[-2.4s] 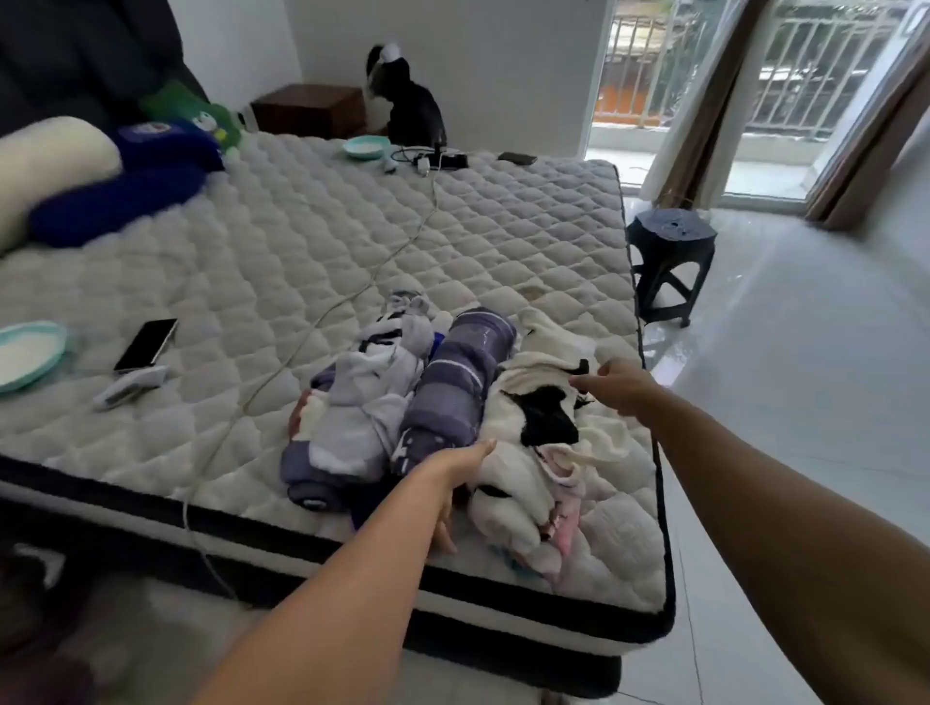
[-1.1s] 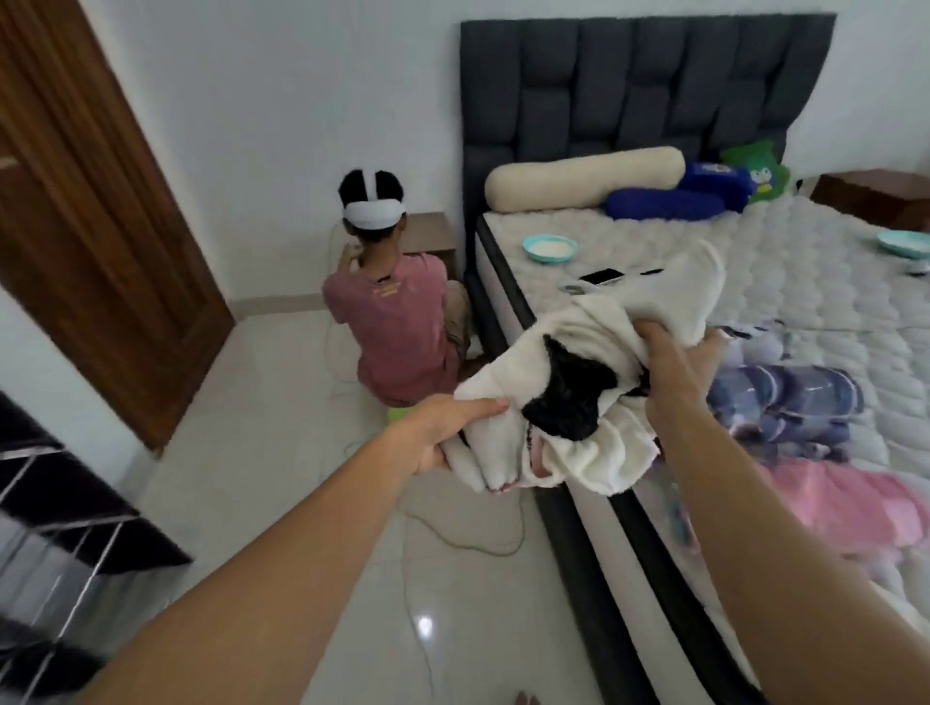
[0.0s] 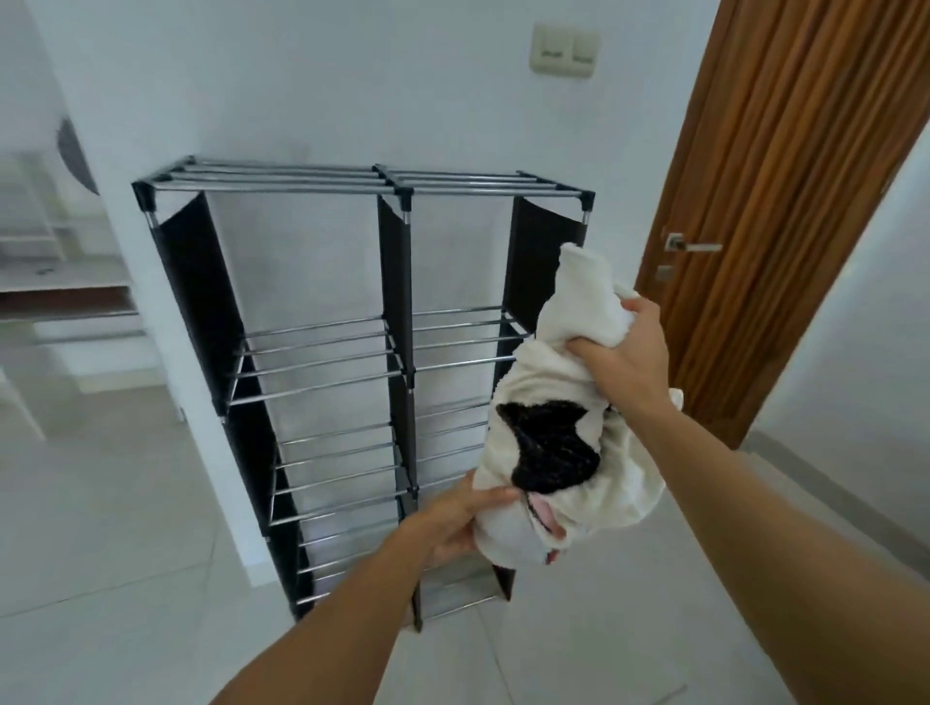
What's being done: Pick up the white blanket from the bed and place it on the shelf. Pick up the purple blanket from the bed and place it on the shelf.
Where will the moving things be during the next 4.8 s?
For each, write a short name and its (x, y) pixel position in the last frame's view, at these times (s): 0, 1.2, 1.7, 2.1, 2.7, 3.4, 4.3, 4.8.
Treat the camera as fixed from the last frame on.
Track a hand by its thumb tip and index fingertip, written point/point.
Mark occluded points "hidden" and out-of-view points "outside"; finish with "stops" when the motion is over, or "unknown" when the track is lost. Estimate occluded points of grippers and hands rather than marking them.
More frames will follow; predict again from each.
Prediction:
white blanket with black print: (567, 422) (495, 316) (507, 316) (505, 314) (509, 304) stops
left hand: (530, 497)/(524, 473) (497, 305)/(489, 305) (505, 309)/(498, 304) (505, 303)/(485, 305) (625, 358)/(626, 355) unknown
right hand: (566, 337)/(620, 300) (476, 278)/(499, 275) (510, 285)/(523, 275) (516, 286)/(520, 279) (649, 407)/(643, 408) unknown

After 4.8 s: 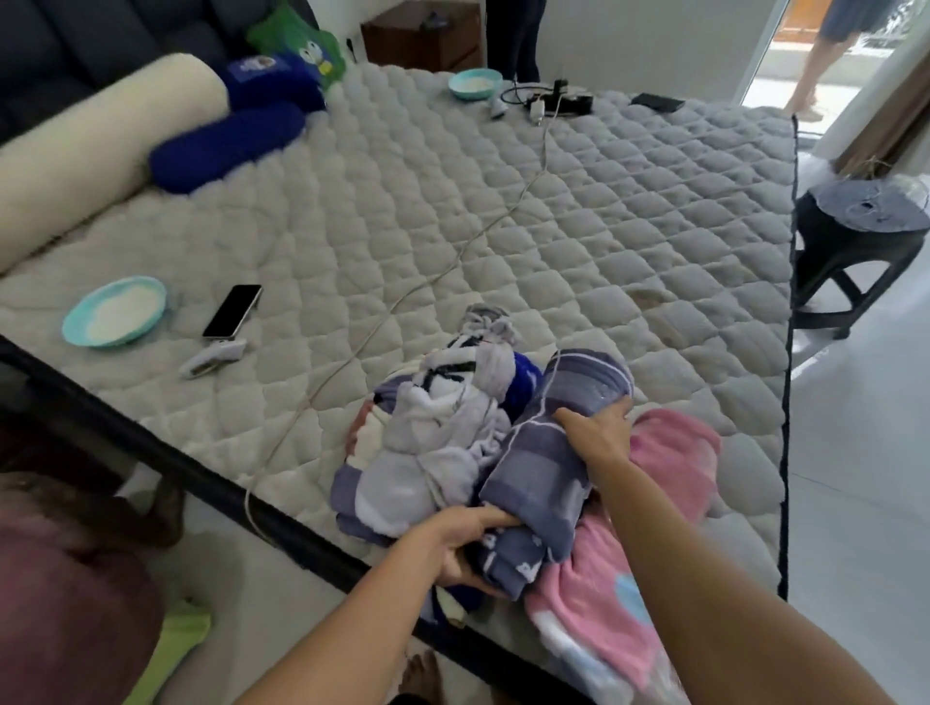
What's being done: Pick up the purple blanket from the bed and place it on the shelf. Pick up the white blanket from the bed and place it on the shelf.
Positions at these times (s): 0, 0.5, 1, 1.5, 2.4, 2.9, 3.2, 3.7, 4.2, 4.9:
purple checked blanket: (555, 462) (486, 432) hidden hidden hidden hidden hidden hidden hidden hidden
left hand: (526, 521)/(528, 535) (442, 564)/(441, 517) unknown
right hand: (557, 411)/(626, 399) (494, 381)/(567, 335) unknown

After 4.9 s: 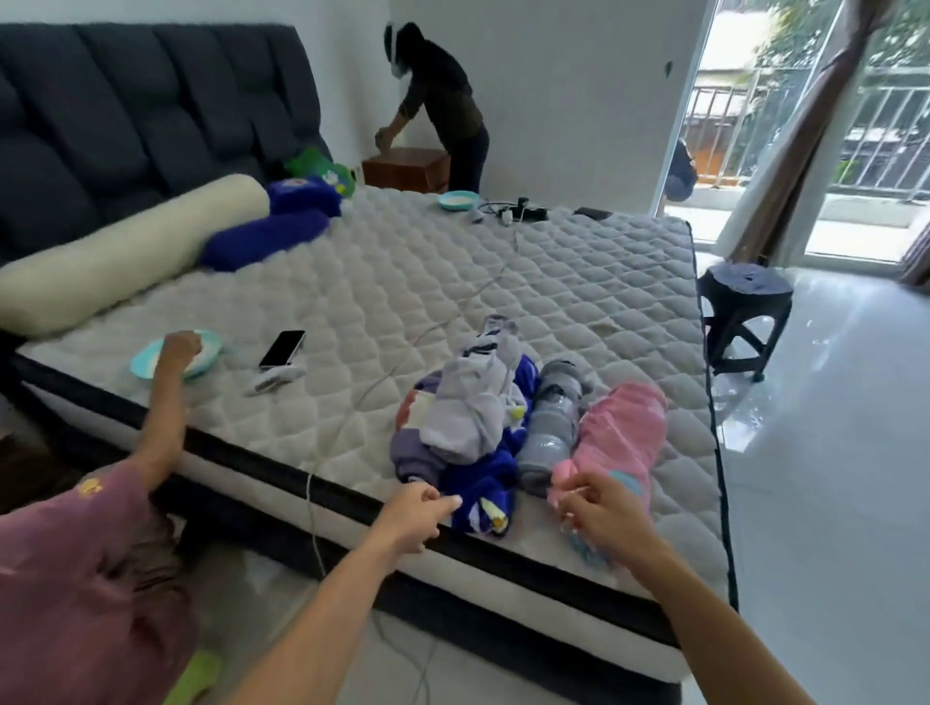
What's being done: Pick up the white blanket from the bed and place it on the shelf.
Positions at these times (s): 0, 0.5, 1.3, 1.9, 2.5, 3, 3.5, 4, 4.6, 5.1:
grayish-white blanket: (472, 395) (472, 395) (514, 398) (504, 380) outside hidden hidden hidden hidden hidden
left hand: (458, 495)/(444, 510) (432, 407)/(430, 433) (484, 391)/(479, 435) (476, 396)/(482, 419) outside unknown
right hand: (559, 503)/(558, 498) (480, 347)/(487, 343) (492, 354)/(548, 352) (494, 341)/(521, 348) outside unknown

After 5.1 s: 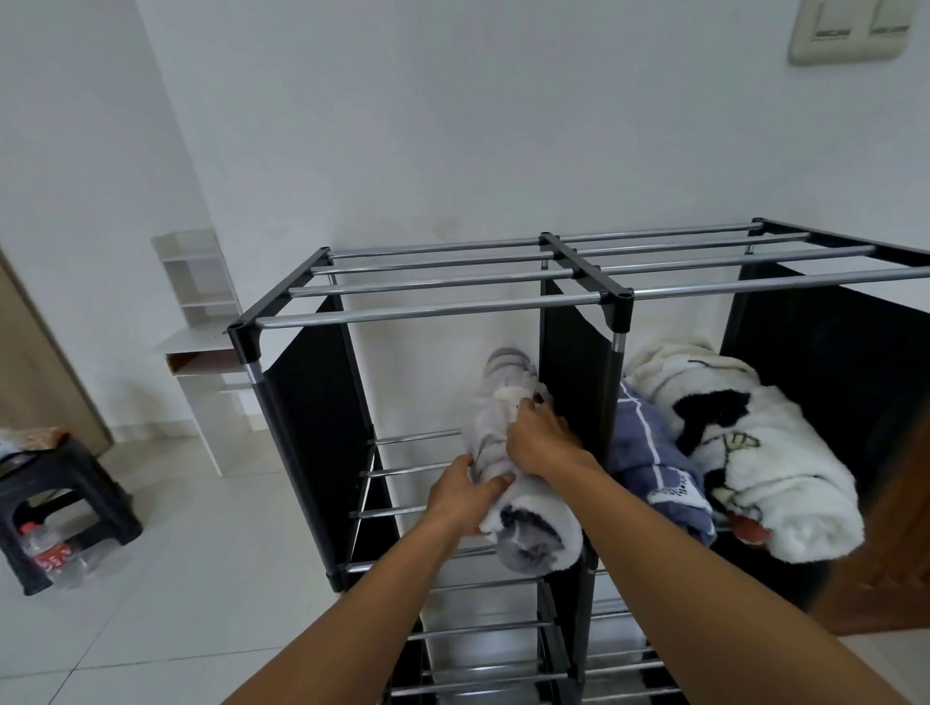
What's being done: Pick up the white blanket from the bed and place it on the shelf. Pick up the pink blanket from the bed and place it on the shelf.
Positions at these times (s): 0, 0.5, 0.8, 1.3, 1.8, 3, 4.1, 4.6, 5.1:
left hand: (518, 468)/(486, 458) (498, 494)/(490, 483) (706, 565)/(701, 566) unknown
right hand: (515, 428)/(529, 396) (537, 496)/(529, 453) (825, 641)/(800, 594) unknown

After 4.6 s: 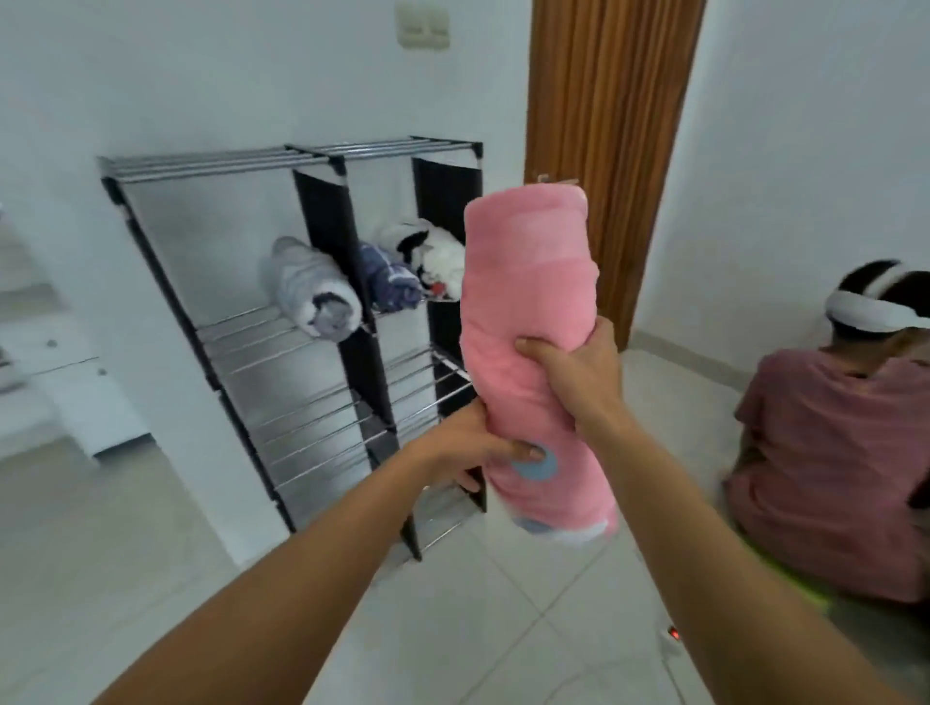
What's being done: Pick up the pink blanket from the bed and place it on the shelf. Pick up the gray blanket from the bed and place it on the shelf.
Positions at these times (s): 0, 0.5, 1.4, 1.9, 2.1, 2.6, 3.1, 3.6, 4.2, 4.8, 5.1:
pink blanket: (535, 360) (312, 341) (257, 316) (261, 324) (255, 316) stops
left hand: (544, 459)/(510, 411) (317, 380)/(309, 380) (267, 320)/(217, 296) (267, 330)/(230, 306) (265, 324)/(235, 299) (452, 373)/(453, 368) (802, 687)/(785, 674) outside outside unknown
right hand: (519, 338)/(575, 313) (282, 304)/(323, 288) (230, 272)/(269, 273) (241, 283)/(268, 279) (266, 288)/(271, 287) (497, 374)/(493, 374) outside outside unknown

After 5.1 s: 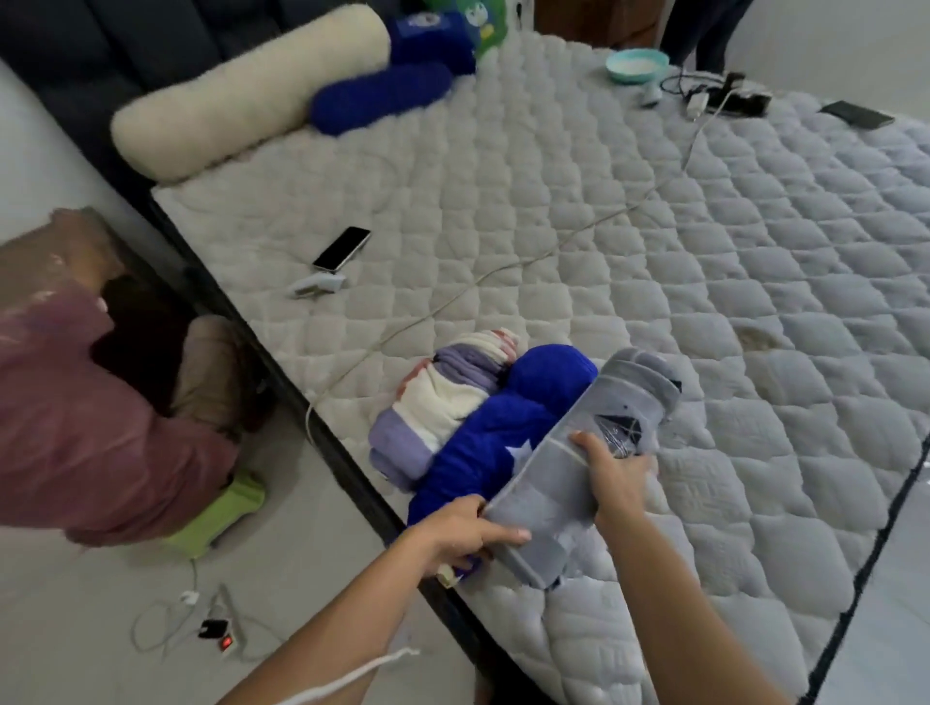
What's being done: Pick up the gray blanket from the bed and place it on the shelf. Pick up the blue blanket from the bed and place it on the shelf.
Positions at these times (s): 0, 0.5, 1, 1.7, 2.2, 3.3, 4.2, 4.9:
gray checked blanket: (584, 465) outside hidden outside outside outside hidden hidden
left hand: (535, 534)/(506, 512) outside unknown
right hand: (572, 430)/(625, 443) outside/(24, 570) unknown

